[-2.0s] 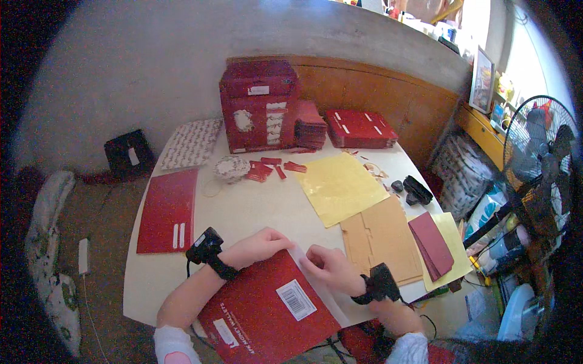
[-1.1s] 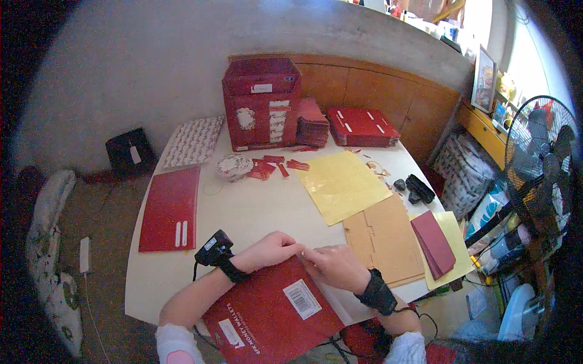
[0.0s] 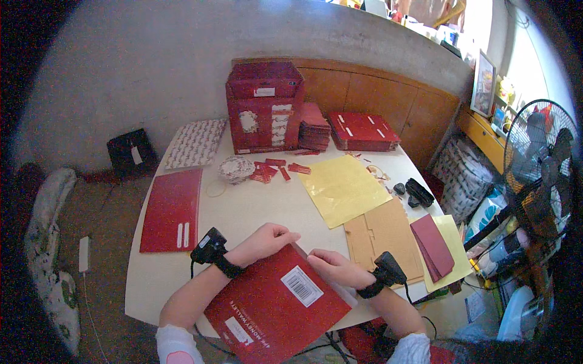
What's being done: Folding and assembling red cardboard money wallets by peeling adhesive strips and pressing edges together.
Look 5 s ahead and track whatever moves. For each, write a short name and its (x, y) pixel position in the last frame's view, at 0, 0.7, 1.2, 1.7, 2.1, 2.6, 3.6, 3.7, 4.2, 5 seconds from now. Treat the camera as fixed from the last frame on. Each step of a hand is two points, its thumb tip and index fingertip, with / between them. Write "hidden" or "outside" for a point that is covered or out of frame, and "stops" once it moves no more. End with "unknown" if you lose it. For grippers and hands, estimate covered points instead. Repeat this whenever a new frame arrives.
red cardboard money wallet box: (276, 301) (272, 304) (272, 307) (273, 307) (275, 299) (272, 297) (273, 290) (271, 287) (261, 276) (270, 236)
left hand: (295, 233)/(292, 247) (299, 240)/(291, 251) (300, 243)/(287, 255) (300, 244)/(288, 256) (291, 234)/(285, 244) (288, 229)/(284, 239) (277, 222)/(276, 230) (272, 217)/(272, 225) (257, 202)/(260, 211) (309, 276)/(323, 243)
right hand: (308, 260)/(304, 266) (312, 267)/(318, 265) (314, 272)/(316, 268) (314, 272)/(309, 260) (318, 263)/(313, 261) (315, 264)/(307, 266) (321, 253)/(314, 261) (324, 250)/(316, 258) (327, 250)/(315, 249) (326, 265)/(322, 246)

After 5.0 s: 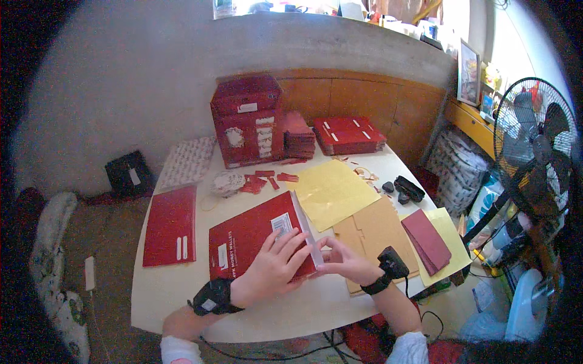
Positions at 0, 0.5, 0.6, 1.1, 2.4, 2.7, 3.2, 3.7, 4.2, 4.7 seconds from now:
left hand: (302, 278)/(312, 245) (299, 272)/(308, 256) (301, 271)/(306, 253) (302, 259)/(299, 251) (302, 246)/(289, 231) (301, 248)/(284, 237) (302, 250)/(284, 241) (302, 249)/(284, 243) (302, 254)/(287, 245) (299, 250)/(279, 241)
right hand: (317, 266)/(313, 249) (314, 257)/(314, 247) (315, 256)/(314, 251) (313, 252)/(312, 254) (306, 235)/(302, 235) (306, 239)/(305, 241) (306, 243)/(306, 246) (307, 243)/(306, 245) (307, 248)/(309, 248) (311, 241)/(311, 240)

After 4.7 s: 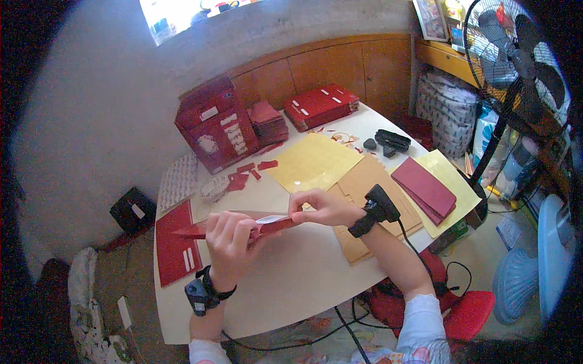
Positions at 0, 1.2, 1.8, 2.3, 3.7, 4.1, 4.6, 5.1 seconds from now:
red cardboard money wallet box: (240, 227) (240, 227) (254, 218) (264, 231) (268, 273) (268, 274) (267, 276) (254, 266)
left hand: (277, 233)/(252, 229) (274, 232)/(250, 232) (285, 235)/(271, 231) (298, 236)/(286, 224) (288, 207)/(278, 214) (285, 210)/(280, 215) (282, 208)/(284, 209) (250, 195)/(251, 197)
right hand: (292, 220)/(294, 220) (296, 226)/(299, 224) (299, 189)/(283, 212) (302, 200)/(296, 202) (295, 223)/(289, 224) (292, 225)/(286, 218) (290, 228)/(292, 219) (286, 238)/(284, 235)

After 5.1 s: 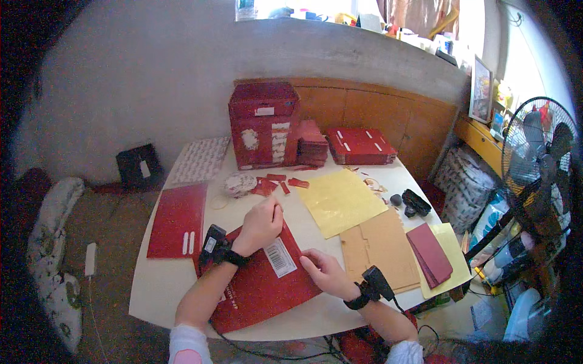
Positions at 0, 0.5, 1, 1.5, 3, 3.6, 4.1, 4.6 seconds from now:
red cardboard money wallet box: (257, 275) (258, 276) (259, 277) (258, 280) (249, 269) (249, 269) (247, 267) (245, 264)
left hand: (278, 207)/(277, 208) (277, 208)/(277, 210) (280, 209)/(279, 213) (292, 217)/(281, 217) (285, 216)/(268, 219) (286, 213)/(268, 218) (282, 210)/(265, 215) (271, 198)/(257, 207)
right hand: (300, 259)/(297, 255) (302, 260)/(296, 258) (302, 261)/(296, 260) (301, 265)/(307, 262) (306, 265)/(302, 260) (305, 264)/(308, 262) (298, 266)/(307, 260) (301, 264)/(312, 254)

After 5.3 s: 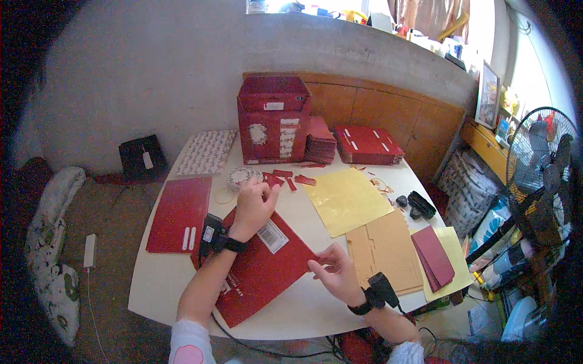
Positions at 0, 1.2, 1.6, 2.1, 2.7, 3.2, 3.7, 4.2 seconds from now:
red cardboard money wallet box: (251, 261) (278, 276) (278, 279) (278, 279) (279, 273) (289, 267) (304, 220) (280, 256)
left hand: (276, 187)/(266, 198) (296, 222)/(306, 213) (299, 223)/(303, 220) (306, 239)/(309, 228) (299, 219)/(302, 210) (297, 217)/(302, 207) (247, 173)/(257, 175) (295, 267)/(304, 240)
right hand: (311, 262)/(317, 257) (312, 266)/(314, 228) (310, 268)/(311, 235) (312, 258)/(320, 248) (321, 257)/(317, 236) (336, 251)/(333, 235) (345, 226)/(341, 229) (322, 249)/(319, 251)

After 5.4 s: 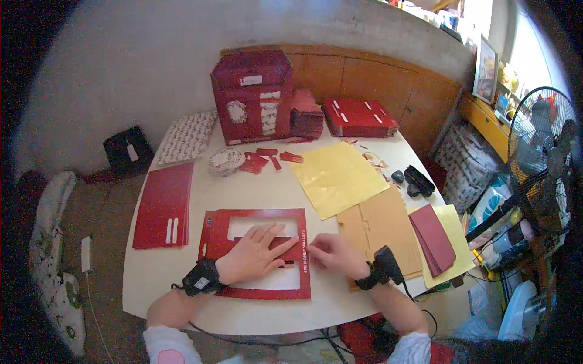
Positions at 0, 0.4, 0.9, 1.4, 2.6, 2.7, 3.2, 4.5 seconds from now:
right hand: (308, 247)/(307, 252) (303, 229)/(312, 237) (303, 222)/(310, 230) (303, 216)/(312, 225) (313, 255)/(321, 262) (313, 255)/(321, 262) (317, 267)/(325, 273) (320, 276)/(328, 284)

